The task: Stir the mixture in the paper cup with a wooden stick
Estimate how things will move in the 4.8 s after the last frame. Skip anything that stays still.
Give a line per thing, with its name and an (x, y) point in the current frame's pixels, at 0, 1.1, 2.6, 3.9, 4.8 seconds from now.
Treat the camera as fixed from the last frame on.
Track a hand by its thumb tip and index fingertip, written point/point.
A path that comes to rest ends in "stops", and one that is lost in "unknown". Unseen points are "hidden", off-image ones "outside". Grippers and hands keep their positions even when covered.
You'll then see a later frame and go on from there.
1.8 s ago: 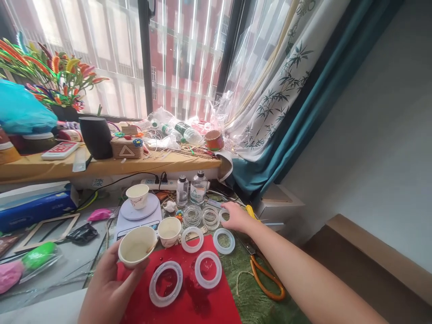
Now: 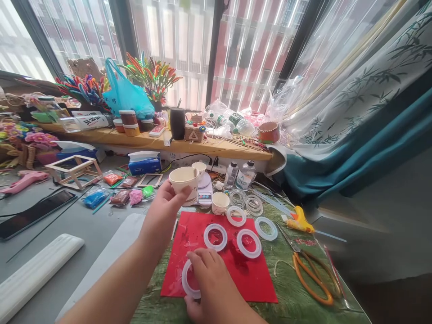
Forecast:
white paper mixing cup: (183, 183) (180, 199) (191, 212) (196, 219) (198, 220)
wooden stirring stick: (195, 173) (191, 201) (206, 217) (204, 222) (207, 217)
translucent silicone ring mold: (193, 278) (189, 243) stops
left hand: (191, 184)/(187, 174) (183, 206)/(178, 192) (190, 220)/(190, 201) (190, 221)/(198, 206) (193, 223)/(199, 208)
right hand: (193, 302)/(183, 259) (189, 248)/(200, 220) (215, 222)/(213, 233) (209, 226)/(214, 234) (210, 225)/(214, 233)

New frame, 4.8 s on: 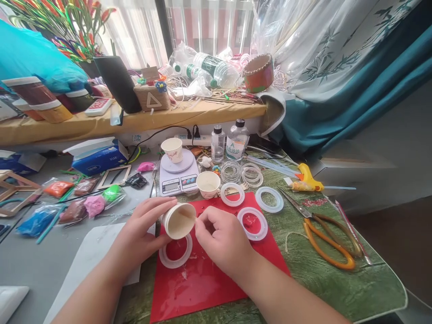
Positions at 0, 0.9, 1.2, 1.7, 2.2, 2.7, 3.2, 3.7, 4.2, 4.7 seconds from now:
white paper mixing cup: (179, 221) (180, 221) (180, 221) (177, 221) (175, 223) (174, 227) (175, 226) (174, 229) stops
wooden stirring stick: (189, 217) (186, 222) (190, 219) (185, 222) (187, 216) (186, 221) (183, 229) (182, 233) (181, 237) (178, 237)
left hand: (174, 226)/(178, 204) (175, 227)/(179, 203) (174, 228)/(178, 204) (171, 225)/(174, 206) (173, 228)/(170, 210) (175, 226)/(179, 205) (179, 227)/(180, 206) (179, 231)/(177, 208) stops
right hand: (195, 225)/(202, 236) (194, 225)/(201, 235) (194, 224)/(201, 234) (194, 226)/(201, 236) (195, 225)/(202, 236) (193, 229)/(202, 241) (192, 232)/(199, 242) (189, 240)/(201, 251) (191, 242)/(201, 252) (188, 242)/(197, 252)

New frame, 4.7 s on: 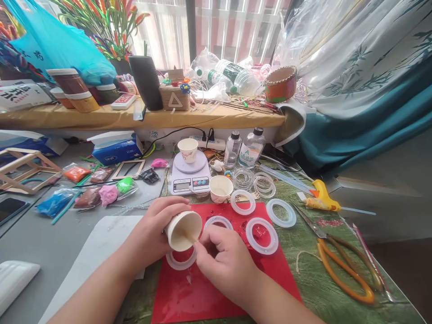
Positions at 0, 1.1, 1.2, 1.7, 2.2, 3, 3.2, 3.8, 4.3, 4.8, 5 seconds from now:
wooden stirring stick: (189, 238) (190, 238) (196, 225) (192, 235) (188, 241) (197, 223) (198, 221) (195, 225) (199, 223) (189, 232) (201, 220)
right hand: (199, 245)/(207, 256) (199, 242)/(208, 254) (203, 238)/(211, 249) (199, 245)/(210, 257) (198, 245)/(206, 257) (206, 230)/(215, 250) (207, 231)/(218, 253) (206, 233)/(215, 249) (205, 232)/(213, 246) (199, 236)/(212, 254) (209, 227)/(219, 245)

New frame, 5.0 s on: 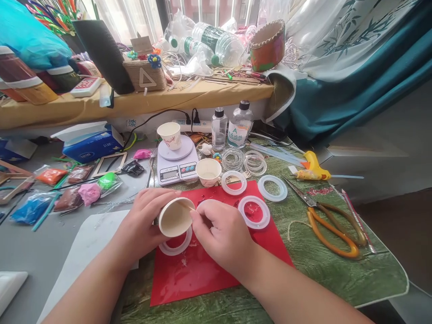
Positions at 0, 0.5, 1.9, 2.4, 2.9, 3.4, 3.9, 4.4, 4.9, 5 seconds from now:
wooden stirring stick: (186, 207) (179, 217) (183, 213) (181, 216) (178, 215) (183, 214) (177, 222) (178, 220) (180, 212) (182, 214)
right hand: (195, 213)/(206, 230) (191, 225)/(206, 240) (191, 211)/(200, 227) (190, 218)/(202, 231) (188, 212)/(199, 228) (191, 217)/(200, 229) (183, 221)/(195, 233) (186, 224)/(197, 234) (189, 221)/(199, 234) (190, 222)/(201, 236)

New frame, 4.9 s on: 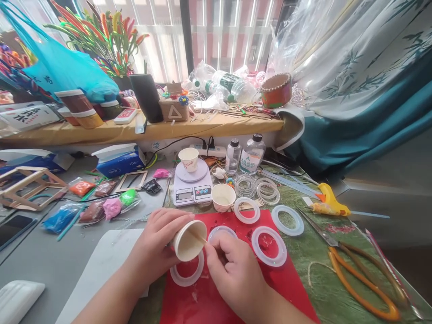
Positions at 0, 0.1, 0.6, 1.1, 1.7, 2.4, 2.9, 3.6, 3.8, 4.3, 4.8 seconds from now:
wooden stirring stick: (198, 237) (199, 238) (199, 241) (200, 240) (198, 245) (198, 243) (195, 247) (201, 230) (199, 234) (198, 239) (195, 243)
left hand: (194, 241)/(195, 222) (193, 240)/(195, 222) (196, 242)/(197, 223) (198, 243)/(199, 223) (197, 246)/(199, 223) (197, 245)/(198, 225) (194, 245)/(198, 223) (189, 243)/(189, 214) (189, 240)/(191, 219) (192, 239)/(194, 221) (191, 239)/(195, 221)
right hand: (206, 247)/(216, 264) (206, 248)/(218, 265) (203, 252)/(215, 267) (204, 250)/(215, 266) (203, 255)/(216, 271) (203, 250)/(213, 265) (202, 251)/(212, 264) (212, 237)/(219, 253) (208, 244)/(216, 260) (204, 250)/(218, 264) (203, 246)/(214, 260)

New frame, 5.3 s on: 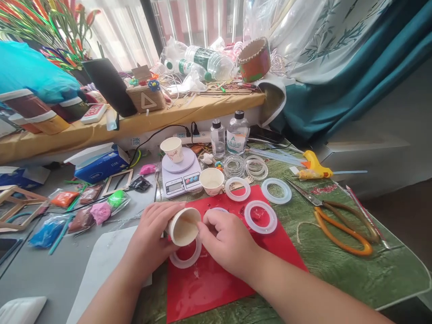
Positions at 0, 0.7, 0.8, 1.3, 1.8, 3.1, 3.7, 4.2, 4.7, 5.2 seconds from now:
white paper mixing cup: (184, 227) (183, 225) (182, 224) (184, 224) (180, 222) (177, 219) (179, 217) (179, 218) (187, 221) (185, 220)
wooden stirring stick: (192, 222) (191, 221) (192, 218) (193, 221) (189, 216) (187, 220) (196, 213) (188, 219) (195, 220) (190, 222)
left hand: (187, 227)/(187, 208) (186, 227)/(186, 207) (184, 226)/(184, 206) (184, 227)/(183, 205) (185, 230)/(183, 205) (182, 227)/(178, 206) (182, 227)/(178, 202) (183, 228)/(179, 203) (187, 226)/(189, 203) (185, 225)/(184, 204)
right hand: (199, 230)/(211, 240) (201, 224)/(212, 235) (202, 223)/(212, 234) (200, 220)/(212, 233) (201, 211)/(212, 228) (195, 220)/(210, 232) (207, 208)/(221, 223) (197, 223)/(211, 234) stops

